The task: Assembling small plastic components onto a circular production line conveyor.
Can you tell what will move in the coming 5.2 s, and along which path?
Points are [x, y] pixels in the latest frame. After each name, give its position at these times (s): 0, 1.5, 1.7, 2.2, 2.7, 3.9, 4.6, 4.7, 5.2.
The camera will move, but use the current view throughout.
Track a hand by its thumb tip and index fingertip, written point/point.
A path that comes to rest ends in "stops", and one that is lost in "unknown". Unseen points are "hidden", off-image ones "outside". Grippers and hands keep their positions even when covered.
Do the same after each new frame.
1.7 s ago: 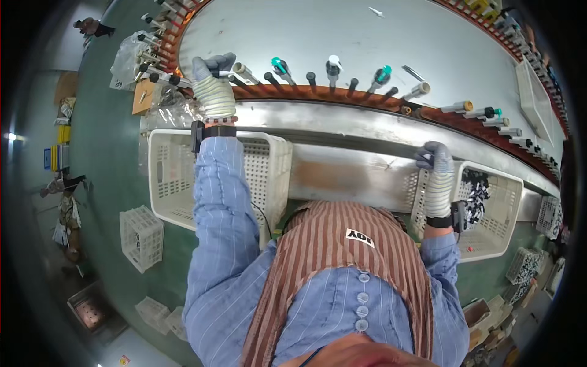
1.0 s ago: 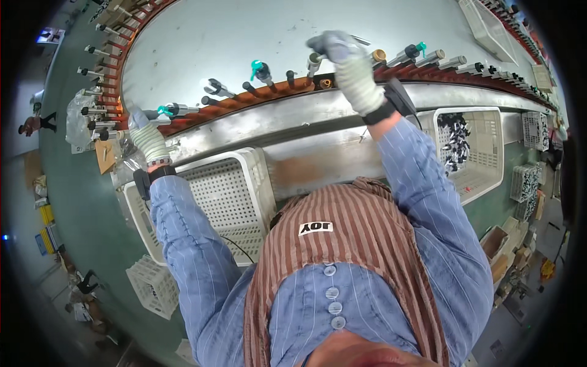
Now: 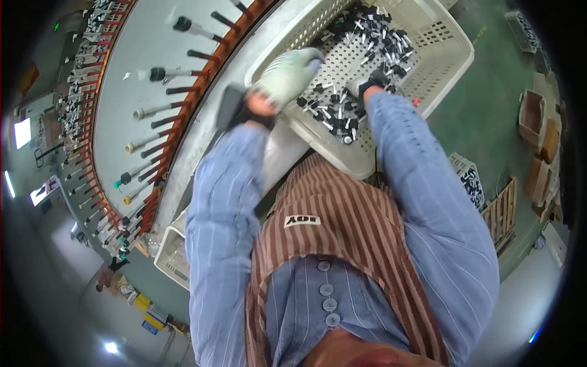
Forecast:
black and white pump head: hidden [116, 232] [121, 228] [133, 225] [124, 249] hidden hidden hidden hidden
black and white pump head: hidden [253, 178] [242, 180] [196, 171] [141, 136] hidden hidden hidden hidden
black and white pump head: hidden hidden hidden hidden hidden hidden hidden [118, 169] [142, 185]
left hand: [311, 66]/[310, 62] [114, 226]/[119, 214] [113, 229]/[121, 215] [137, 219]/[134, 217] [155, 241]/[152, 238] [315, 78]/[308, 79] [144, 146]/[140, 139] [105, 176]/[119, 164] [124, 181]/[138, 178]
right hand: [357, 101]/[354, 101] [232, 172]/[246, 175] [218, 163]/[233, 168] [175, 146]/[189, 157] [134, 136]/[139, 128] [357, 58]/[357, 58] [381, 8]/[376, 8] [350, 3]/[352, 6] [140, 70]/[149, 77]

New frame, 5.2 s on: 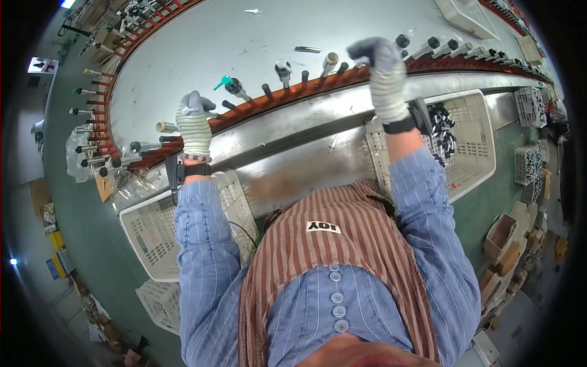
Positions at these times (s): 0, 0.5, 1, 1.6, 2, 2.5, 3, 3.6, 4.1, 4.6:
black and white pump head: [208, 114] [162, 130] hidden hidden hidden hidden hidden hidden hidden hidden
black and white pump head: [361, 59] [326, 69] [418, 61] [418, 61] hidden hidden hidden hidden hidden hidden
black and white pump head: hidden hidden hidden hidden hidden [314, 113] [275, 58] [252, 85] stops
black and white pump head: hidden hidden hidden hidden hidden [357, 153] [381, 114] [407, 68] [337, 33] [259, 70]
left hand: [195, 92]/[207, 104] [170, 125]/[157, 128] [356, 108]/[358, 105] [415, 119]/[413, 120] [411, 121]/[412, 125] [289, 74]/[301, 92] [281, 49]/[287, 61] [234, 119]/[226, 112] [260, 147]/[261, 139] [298, 134]/[302, 127]
right hand: [381, 43]/[358, 47] [277, 86]/[280, 64] [434, 125]/[439, 129] [435, 103]/[426, 106] [413, 138]/[415, 115] [357, 129]/[355, 147] [353, 170]/[347, 180] [399, 56]/[391, 62] [331, 26]/[332, 33] [435, 121]/[434, 119]

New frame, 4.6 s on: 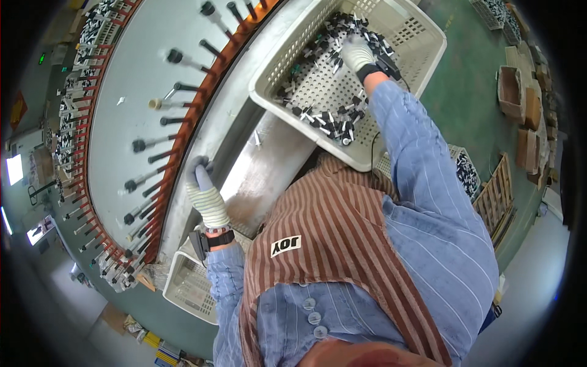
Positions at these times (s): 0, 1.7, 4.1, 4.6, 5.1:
left hand: [203, 163]/[205, 153] [172, 87]/[178, 83] [235, 112]/[241, 104] [303, 118]/[312, 118] [289, 84]/[288, 76]
right hand: [347, 41]/[347, 40] [298, 176]/[281, 170] [301, 84]/[310, 79] [356, 97]/[360, 91] [356, 92]/[352, 94]

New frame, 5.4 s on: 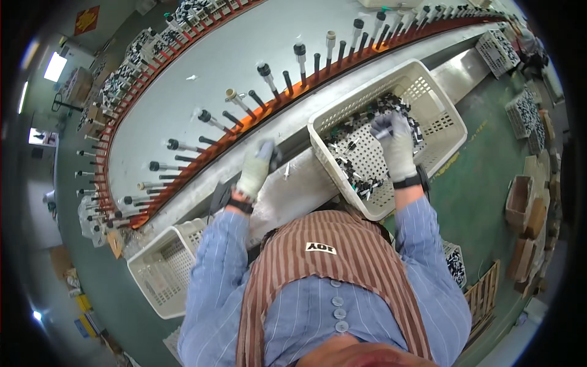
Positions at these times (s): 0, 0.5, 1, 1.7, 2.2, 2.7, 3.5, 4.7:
white perforated basket of pump parts: [383, 139] [383, 139] [383, 139] [374, 151] [369, 158] [366, 156] [379, 135] [379, 135]
black and white pump head: [382, 134] [309, 61] [238, 87] [229, 104] hidden hidden hidden hidden
black and white pump head: hidden hidden hidden hidden [224, 106] [170, 157] hidden hidden
left hand: [271, 141]/[276, 155] [240, 205]/[247, 212] [238, 211]/[245, 217] [275, 150]/[281, 147] [224, 99]/[230, 101] [162, 153]/[173, 154] [340, 133]/[345, 130] [177, 146]/[184, 138]
right hand: [397, 114]/[387, 119] [323, 32]/[313, 44] [234, 77]/[239, 82] [413, 182]/[425, 170] [410, 191]/[420, 176] [403, 178]/[411, 166] [335, 140]/[334, 136] [387, 120]/[385, 126]

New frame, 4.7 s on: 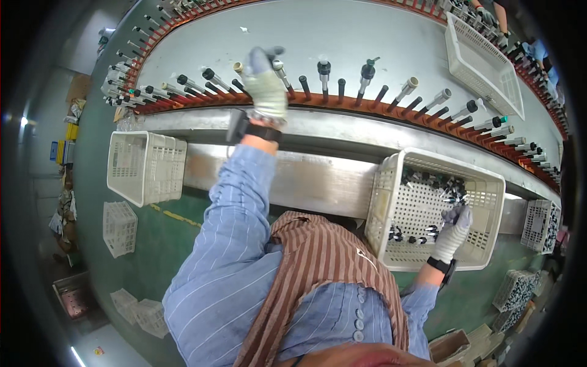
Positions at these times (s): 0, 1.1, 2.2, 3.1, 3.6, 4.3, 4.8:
green-topped pump head: hidden hidden hidden [430, 177] [310, 59] [249, 80] [229, 73]
green-topped pump head: hidden hidden [456, 195] [459, 172] [419, 130] [422, 91] [429, 102]
black and white pump head: [273, 55] [197, 75] hidden hidden hidden hidden hidden
black and white pump head: [452, 215] [354, 64] hidden hidden hidden hidden hidden
left hand: [269, 52]/[282, 53] [200, 78]/[197, 75] [405, 181]/[404, 176] [427, 189]/[434, 167] [323, 50]/[328, 66] [261, 68]/[264, 80] [239, 81]/[231, 77]
right hand: [464, 205]/[457, 209] [349, 61]/[349, 63] [434, 199]/[435, 192] [439, 171]/[435, 166] [418, 135]/[413, 129] [427, 83]/[418, 93] [443, 127]/[444, 119]

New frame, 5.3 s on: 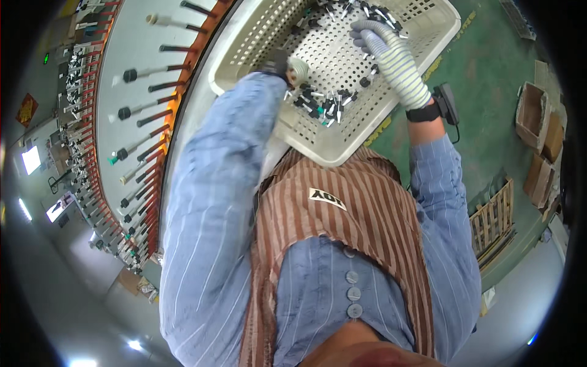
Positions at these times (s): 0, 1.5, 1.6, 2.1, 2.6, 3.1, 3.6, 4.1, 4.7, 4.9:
black and white pump head: hidden [113, 98] [109, 101] [132, 132] [114, 154] hidden hidden hidden hidden hidden
black and white pump head: hidden hidden hidden outside outside [140, 42] [140, 42] hidden hidden hidden
black and white pump head: hidden hidden hidden hidden hidden hidden hidden hidden [186, 45] [146, 18]
left hand: [304, 68]/[309, 66] [92, 100]/[113, 88] [90, 105]/[110, 94] [112, 125]/[130, 123] [114, 146]/[125, 144] [156, 131]/[151, 129] [225, 63]/[225, 52] [277, 18]/[286, 11] [183, 33]/[189, 30] [133, 16]/[150, 10]
right hand: [374, 35]/[363, 31] [353, 22]/[365, 42] [353, 14]/[364, 37] unknown

